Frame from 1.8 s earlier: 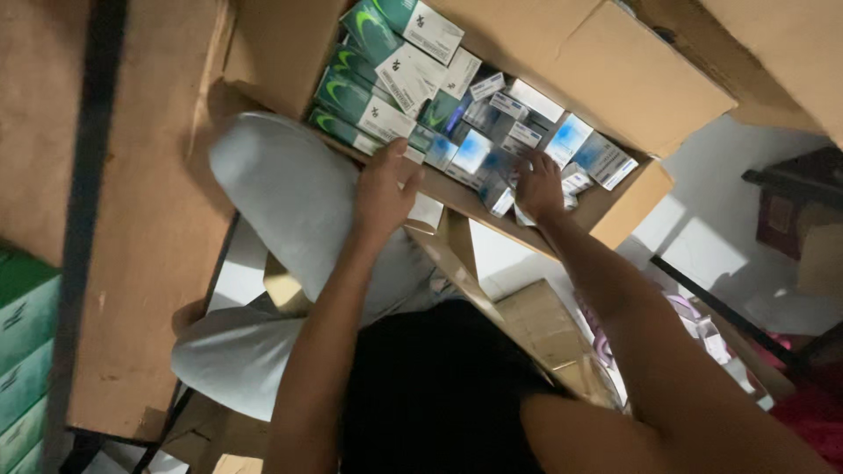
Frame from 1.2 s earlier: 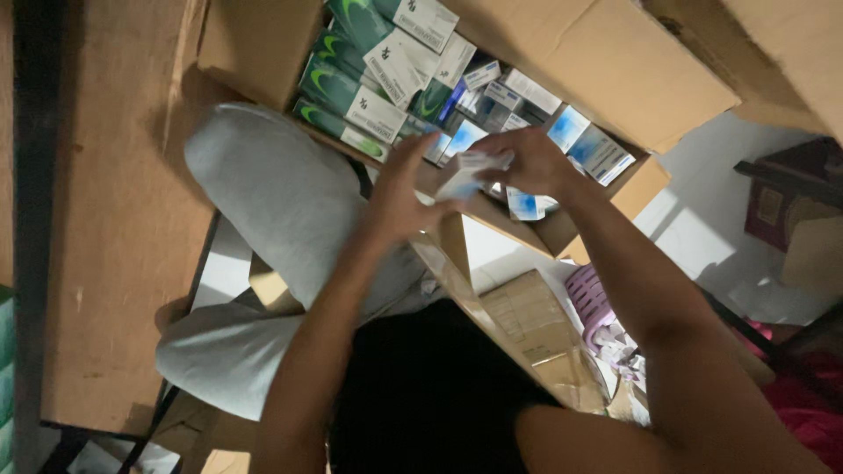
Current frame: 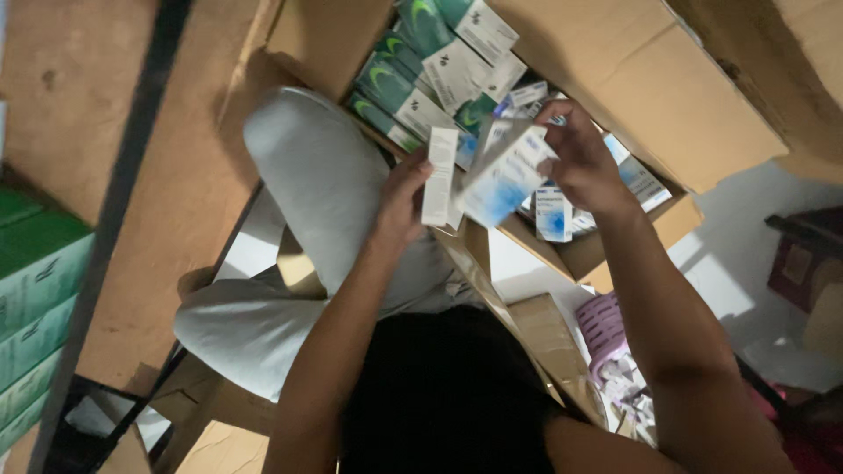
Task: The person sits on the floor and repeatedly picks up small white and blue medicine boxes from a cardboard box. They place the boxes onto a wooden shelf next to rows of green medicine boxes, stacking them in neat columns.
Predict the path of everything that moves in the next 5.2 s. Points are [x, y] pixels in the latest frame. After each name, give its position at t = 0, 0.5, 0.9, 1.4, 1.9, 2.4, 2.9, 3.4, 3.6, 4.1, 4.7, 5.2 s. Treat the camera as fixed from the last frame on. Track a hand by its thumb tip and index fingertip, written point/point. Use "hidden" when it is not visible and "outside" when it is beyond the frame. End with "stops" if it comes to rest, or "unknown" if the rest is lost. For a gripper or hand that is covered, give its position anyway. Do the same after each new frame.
white and blue medicine box: [440, 176] [417, 204] [334, 172] [212, 259] [201, 260] [223, 236] [209, 214] outside [50, 151] stops
white and blue medicine box: [493, 142] [428, 155] [273, 141] outside outside outside outside outside hidden hidden hidden hidden
white and blue medicine box: [507, 178] [472, 208] [400, 170] [249, 270] outside [51, 111] outside stops
left hand: [430, 168]/[441, 144] [434, 210]/[419, 172] [381, 213]/[344, 168] [243, 282]/[178, 232] [219, 261]/[168, 247] [248, 243]/[209, 230] [219, 242]/[158, 222] [97, 189]/outside [56, 134]/outside [63, 105]/outside [358, 218]/[305, 172] [489, 179]/[481, 148]
right hand: [538, 173]/[543, 123] [480, 170]/[469, 125] [425, 146]/[409, 88] [288, 269]/[213, 106] [54, 158]/outside [124, 108]/outside [100, 65]/outside [131, 111]/[42, 51] [96, 69]/outside [113, 32]/outside [516, 100]/[515, 69] [550, 218]/[549, 200]

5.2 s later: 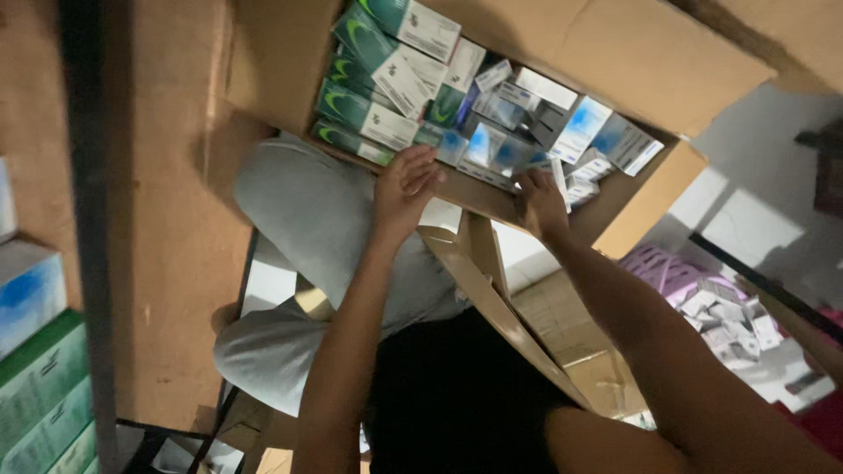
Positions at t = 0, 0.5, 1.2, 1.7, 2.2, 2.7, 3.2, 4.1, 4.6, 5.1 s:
white and blue medicine box: [580, 129] [560, 107] [471, 154] [453, 151] [448, 143] [235, 193] [165, 258] outside outside outside
white and blue medicine box: [553, 184] [553, 184] [553, 184] [553, 184] [501, 175] [107, 113] outside outside stops
left hand: [440, 176]/[427, 148] [448, 178]/[443, 148] [428, 163]/[420, 136] [446, 177]/[428, 160] [445, 172]/[423, 154] [272, 221]/[206, 221] [224, 266]/[163, 277] [159, 255]/[78, 247] [141, 256]/[62, 250] [152, 251]/[80, 244]
right hand: [522, 196]/[517, 178] [537, 127]/[591, 94] [492, 179]/[492, 129] [520, 158]/[530, 117] [508, 168]/[502, 149] [293, 74]/[262, 24] outside [36, 240]/outside [73, 234]/outside [68, 241]/outside

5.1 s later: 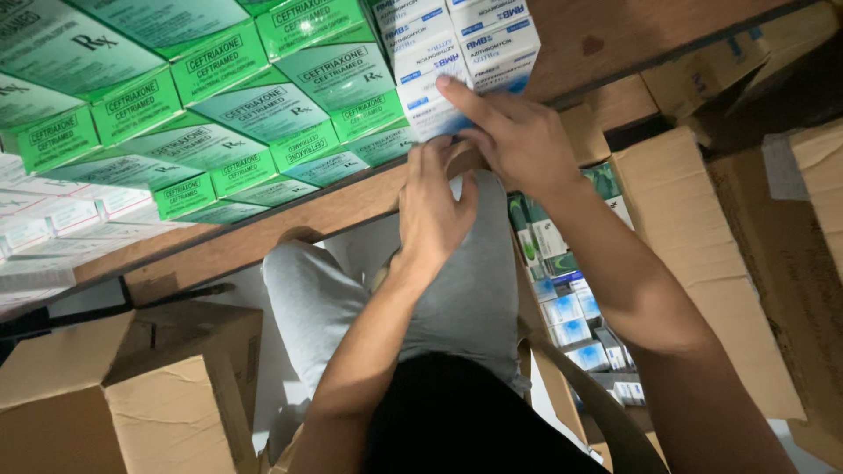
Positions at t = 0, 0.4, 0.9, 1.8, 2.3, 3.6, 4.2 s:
white and blue medicine box: [437, 104] [459, 111] stops
white and blue medicine box: hidden hidden hidden [627, 263] [634, 167] [514, 66] [532, 134]
left hand: [466, 179]/[445, 143] [482, 188]/[452, 130] [587, 260]/[600, 254] [569, 266]/[567, 236] [555, 226]/[560, 204] [479, 108]/[489, 74] [492, 117]/[500, 75]
right hand: [463, 138]/[447, 88] [512, 141]/[486, 93] [652, 284]/[650, 271] [623, 278]/[637, 272] [660, 177]/[662, 141] [507, 112]/[523, 66] [509, 119]/[538, 65]

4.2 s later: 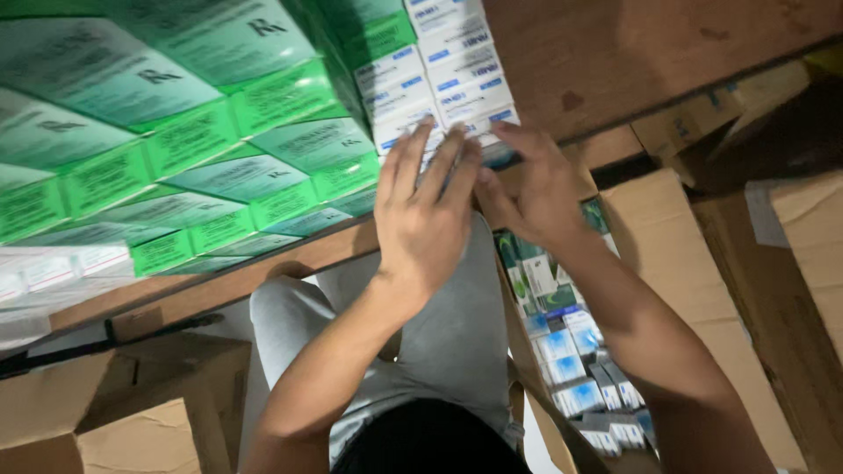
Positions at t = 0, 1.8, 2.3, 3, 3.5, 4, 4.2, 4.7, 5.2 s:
white and blue medicine box: hidden [578, 308] [578, 308] [508, 336] [508, 332] [508, 306] [501, 216] [444, 171] [442, 164]
white and blue medicine box: hidden hidden hidden [601, 303] [612, 316] [644, 340] [638, 262] hidden hidden
left hand: [467, 179]/[473, 143] [600, 314]/[615, 275] [542, 313]/[550, 308] [555, 340]/[546, 301] [559, 333]/[555, 292] [560, 336]/[564, 278] [504, 273]/[515, 221] [413, 207]/[434, 124] [438, 173]/[450, 83]
right hand: [487, 174]/[512, 126] [630, 379]/[636, 355] [610, 339]/[630, 315] [592, 315]/[602, 295] [599, 329]/[614, 316] [634, 361]/[635, 303] [640, 297]/[625, 232] outside outside

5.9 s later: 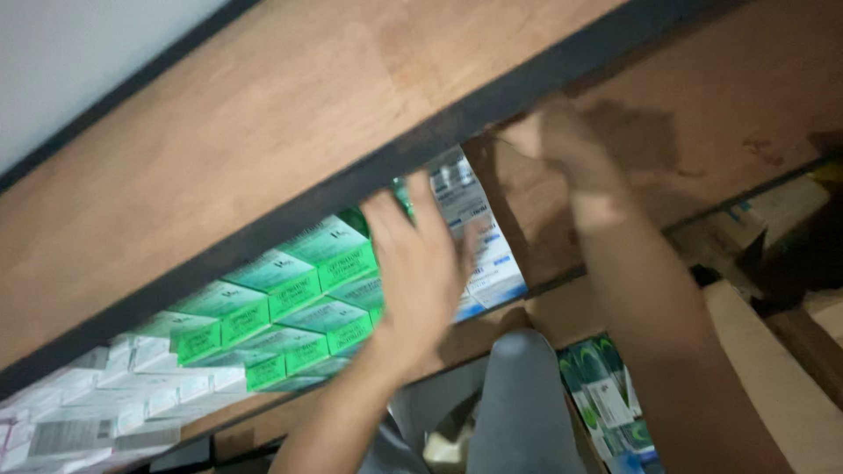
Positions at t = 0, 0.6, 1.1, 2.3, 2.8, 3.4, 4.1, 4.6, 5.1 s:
white and blue medicine box: hidden hidden hidden [648, 404] [598, 431] [592, 418] [590, 388] [574, 377] [561, 414]
white and blue medicine box: hidden hidden hidden hidden hidden hidden [631, 403] [596, 401] outside
white and blue medicine box: hidden hidden hidden hidden hidden hidden [694, 431] [637, 432] [629, 447]
left hand: [483, 224]/[426, 154] [511, 351]/[495, 308] [593, 371]/[593, 332] [611, 434]/[607, 396] [604, 430]/[587, 393] [594, 425]/[580, 395] [590, 400]/[579, 370] [594, 434]/[560, 371] outside/[535, 404]
right hand: [445, 155]/[450, 138] [455, 150]/[460, 131] [608, 272]/[608, 237] [646, 426]/[637, 414] [619, 438]/[638, 425] [598, 470]/[621, 444] [707, 446]/[688, 411] [636, 455]/[649, 422] outside/[650, 400]

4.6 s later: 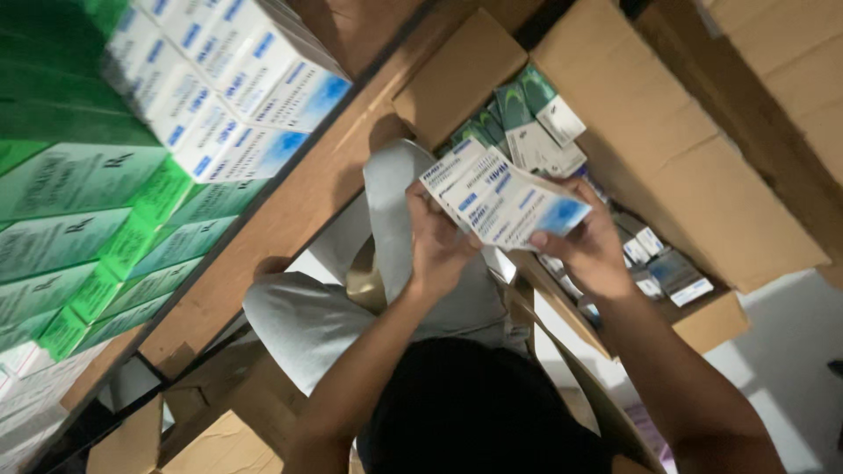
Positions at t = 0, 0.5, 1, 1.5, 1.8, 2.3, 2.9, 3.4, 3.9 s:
white and blue medicine box: [454, 178] [419, 234] [291, 330] [226, 421] [201, 429] [109, 316] [138, 300] [182, 267] [203, 249]
white and blue medicine box: [487, 195] [461, 290] [362, 351] [292, 424] [288, 437] [222, 310] [250, 292] outside hidden
white and blue medicine box: [533, 213] [509, 240] [438, 353] [371, 402] [383, 376] outside hidden hidden hidden
left hand: [485, 234]/[439, 176] [469, 291]/[388, 234] [347, 369]/[277, 303] [303, 464]/[202, 407] [271, 464]/[163, 404] [209, 353]/[82, 260] [226, 341]/[119, 227] [206, 270]/[134, 225] [232, 269]/[179, 216]
right hand: [534, 238]/[546, 197] [508, 315]/[526, 176] [460, 378]/[402, 280] [394, 438]/[313, 327] [400, 412]/[313, 296] outside outside outside outside

